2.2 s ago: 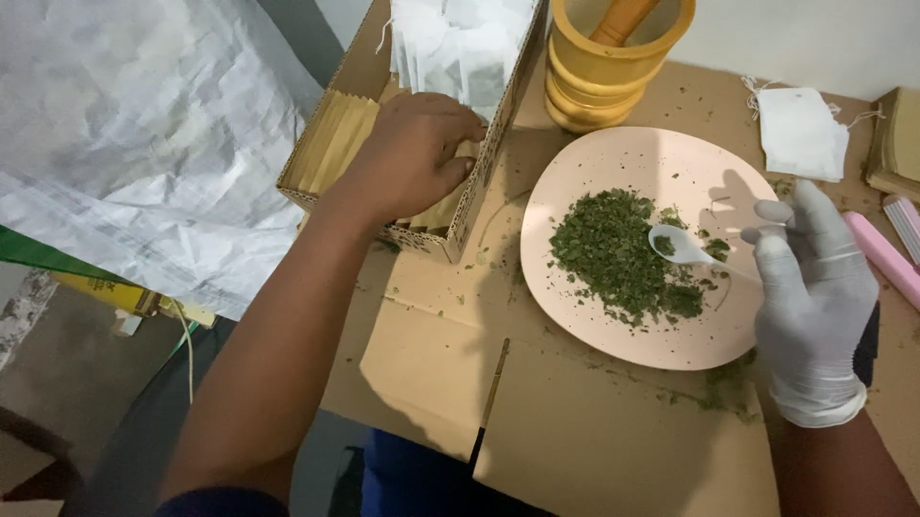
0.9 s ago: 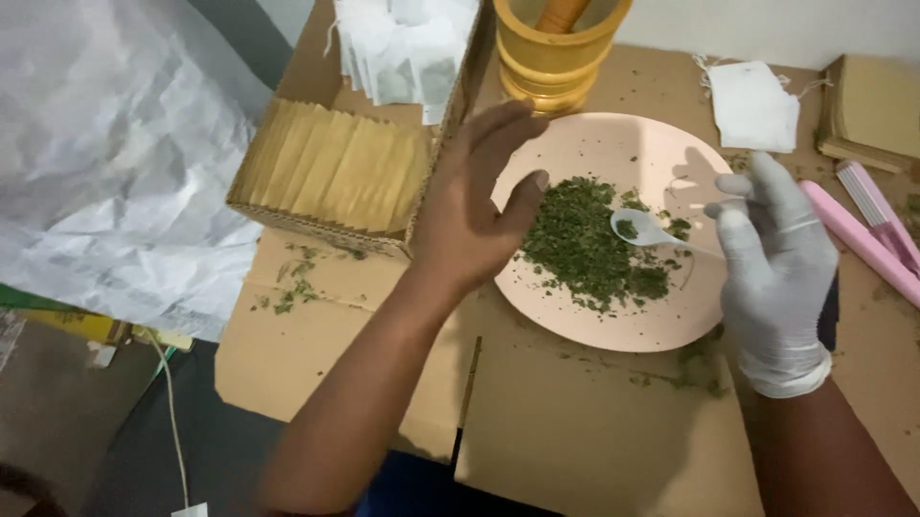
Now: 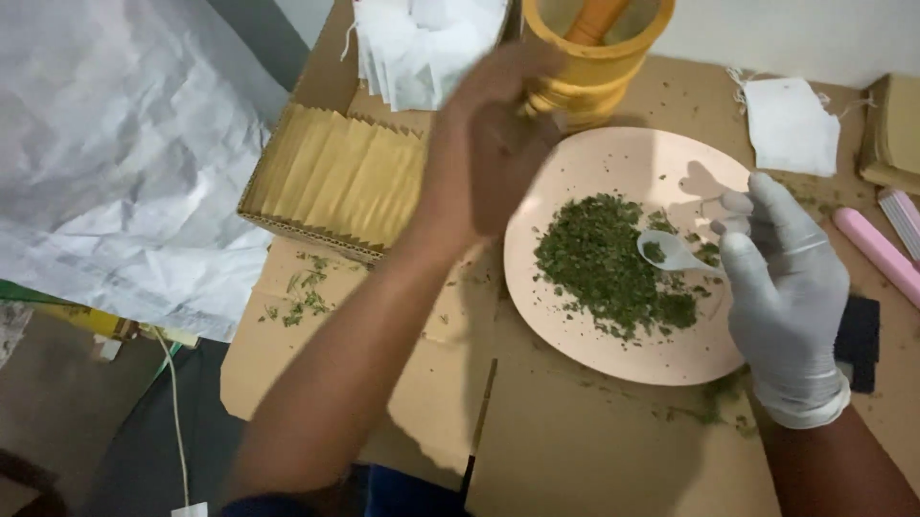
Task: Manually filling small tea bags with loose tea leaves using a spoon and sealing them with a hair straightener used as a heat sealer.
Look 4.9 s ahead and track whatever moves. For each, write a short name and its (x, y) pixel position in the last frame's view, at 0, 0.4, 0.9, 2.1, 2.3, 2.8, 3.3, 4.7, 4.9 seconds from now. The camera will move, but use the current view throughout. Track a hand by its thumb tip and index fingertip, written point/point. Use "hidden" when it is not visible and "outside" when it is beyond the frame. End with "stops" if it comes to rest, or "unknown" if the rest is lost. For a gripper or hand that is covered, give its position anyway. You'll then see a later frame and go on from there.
white drawstring tea bag: hidden hidden hidden (657, 241) (664, 248) (667, 233) (664, 229) (639, 187) (640, 189)
left hand: (559, 113)/(561, 65) (435, 33)/(427, 14) (419, 50)/(439, 35) (683, 235)/(676, 202) (691, 251)/(684, 215) (659, 248)/(662, 193) (680, 256)/(680, 194) (632, 212)/(636, 165) (636, 214)/(641, 170)
right hand: (733, 233)/(757, 182) (680, 197)/(693, 150) (676, 206)/(691, 157) (695, 245)/(756, 181) (686, 250)/(729, 196) (700, 244)/(740, 200) (698, 242)/(746, 197) (775, 236)/(804, 194) outside

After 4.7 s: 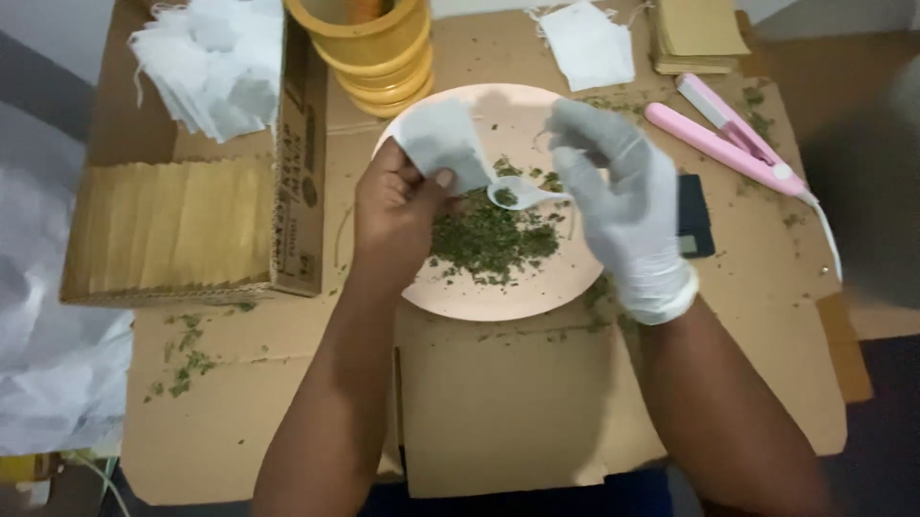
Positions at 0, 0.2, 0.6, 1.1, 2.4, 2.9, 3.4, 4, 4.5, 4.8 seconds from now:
white drawstring tea bag: (443, 145) (442, 146) (459, 152) (463, 151) (496, 162) (494, 170) (491, 174) (486, 173) (486, 169) (499, 166)
left hand: (444, 169)/(433, 126) (446, 170)/(437, 129) (461, 169)/(462, 135) (462, 171)/(459, 143) (485, 186)/(480, 146) (504, 194)/(498, 159) (513, 197)/(501, 152) (527, 192)/(501, 144) (513, 192)/(490, 150) (500, 192)/(485, 152)
right hand: (551, 150)/(556, 107) (686, 173)/(673, 143) (735, 248)/(721, 231) (736, 251)/(711, 235) (527, 172)/(542, 130) (528, 177)/(539, 130) (522, 183)/(540, 134) (517, 185)/(535, 138) (512, 186)/(531, 133) (537, 178)/(554, 124)

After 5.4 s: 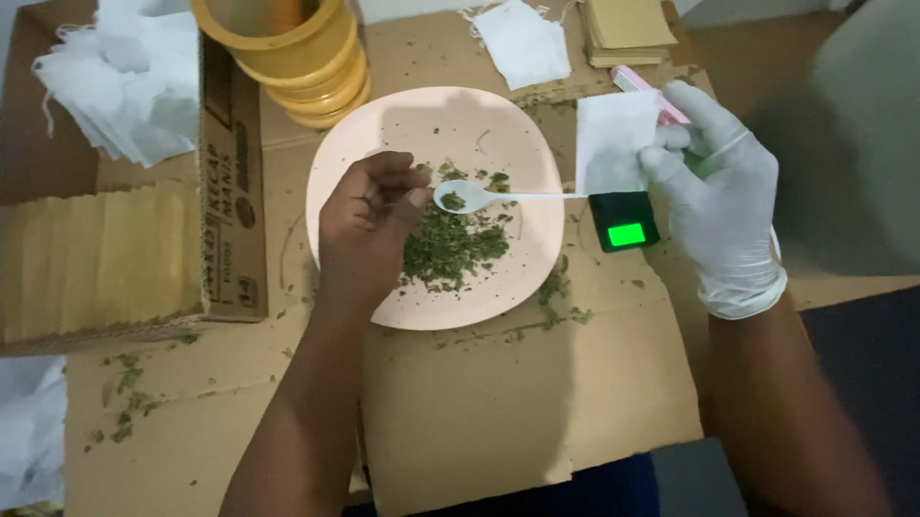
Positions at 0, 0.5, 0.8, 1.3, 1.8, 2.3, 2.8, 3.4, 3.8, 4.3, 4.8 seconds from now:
white drawstring tea bag: (615, 142) (643, 162) (600, 175) (491, 180) (477, 201) (485, 209) (484, 212) (581, 172) (638, 166) (623, 179) (624, 179)
left hand: (421, 192)/(409, 163) (423, 196)/(414, 167) (483, 222)/(472, 187) (478, 227)/(483, 192) (457, 209)/(464, 210) (461, 210)/(469, 222) (453, 202)/(470, 193) (466, 213)/(460, 181) (451, 206)/(451, 177) (450, 205)/(448, 178) (399, 186)/(391, 158)
right hand: (649, 146)/(671, 88) (675, 172)/(697, 116) (637, 188)/(671, 133) (508, 217)/(502, 186) (509, 233)/(509, 199) (523, 218)/(538, 159) (512, 221)/(529, 164) (600, 179)/(620, 104) (665, 166)/(676, 111) (651, 175)/(655, 128) (693, 161)/(691, 130)

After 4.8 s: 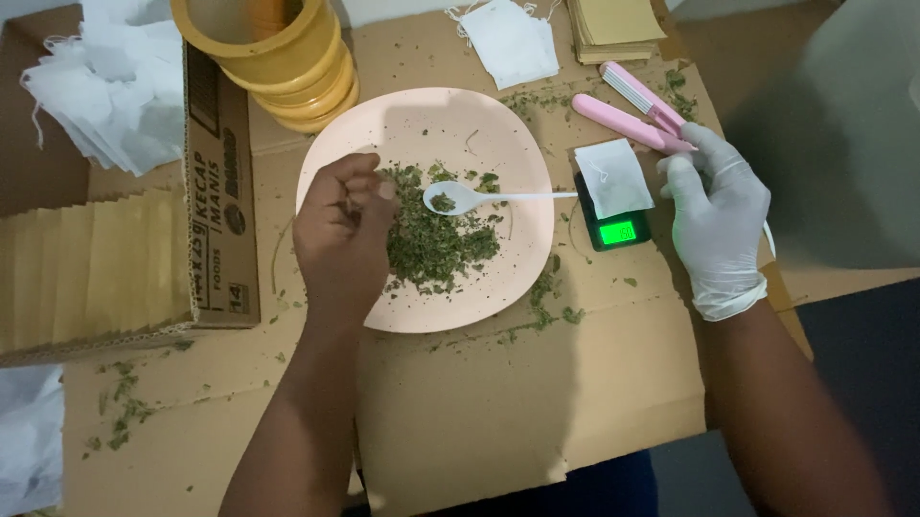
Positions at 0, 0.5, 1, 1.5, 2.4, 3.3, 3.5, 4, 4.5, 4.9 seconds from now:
white drawstring tea bag: (614, 177) (614, 177) (614, 177) (614, 177) (614, 177) (614, 177) (614, 177) (610, 178) (612, 177) (608, 154)
right hand: (682, 157)/(679, 126) (687, 157)/(683, 127) (688, 157)/(682, 125) (686, 156)/(682, 125) (687, 158)/(683, 128) (680, 161)/(678, 126) (673, 162)/(667, 127) (640, 153)/(642, 128) (629, 152)/(638, 128) (651, 134)/(643, 101)

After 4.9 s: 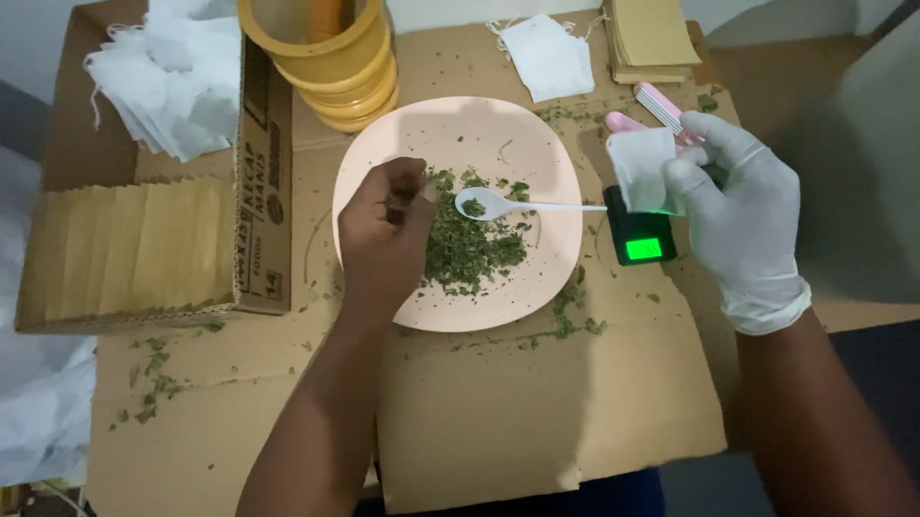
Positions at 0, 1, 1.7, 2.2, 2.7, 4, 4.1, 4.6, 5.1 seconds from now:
white drawstring tea bag: (644, 169) (381, 179) (376, 179) (390, 191) (412, 198) (443, 185) stops
white plastic spoon: (516, 205) (516, 205) (514, 201) (519, 167) (493, 159) (503, 169) (502, 171) (507, 174) (504, 181)
left hand: (426, 190)/(426, 170) (361, 160)/(367, 151) (340, 166)/(355, 157) (361, 175)/(365, 198) (388, 186)/(396, 194) (416, 204)/(404, 164) (418, 207)/(411, 175) stops
right hand: (687, 153)/(680, 121) (460, 164)/(465, 121) (523, 211)/(526, 201) (517, 172)/(522, 161) (491, 144)/(478, 140) (505, 171)/(498, 158) (502, 170)/(497, 159) (515, 174)/(509, 168) (507, 192)/(501, 177)

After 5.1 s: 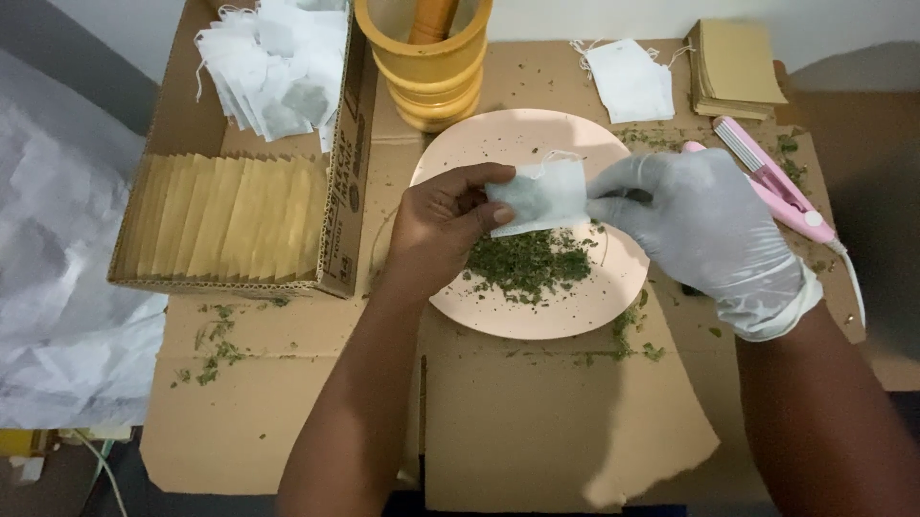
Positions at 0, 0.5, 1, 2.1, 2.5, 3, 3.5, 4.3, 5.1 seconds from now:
white drawstring tea bag: (538, 197) (532, 191) (531, 192) (510, 176) (486, 153) (461, 136) (474, 148) (522, 179) (542, 194)
white plastic spoon: (586, 197) (588, 191) (587, 193) (621, 174) (626, 181) (573, 226) (560, 231) (574, 237) (574, 237)
left hand: (509, 210)/(511, 179) (504, 206)/(503, 171) (503, 206)/(499, 177) (484, 199)/(473, 160) (472, 186)/(448, 129) (454, 164)/(440, 130) (463, 170)/(466, 154) (536, 211)/(539, 171) (519, 190)/(516, 192)
right hand: (598, 208)/(593, 193) (603, 194)/(599, 182) (598, 199)/(598, 185) (632, 182)/(632, 169) (639, 189)/(630, 175) (578, 235)/(573, 225) (554, 201)/(558, 183) (550, 168)/(554, 158) (577, 192)/(577, 185)

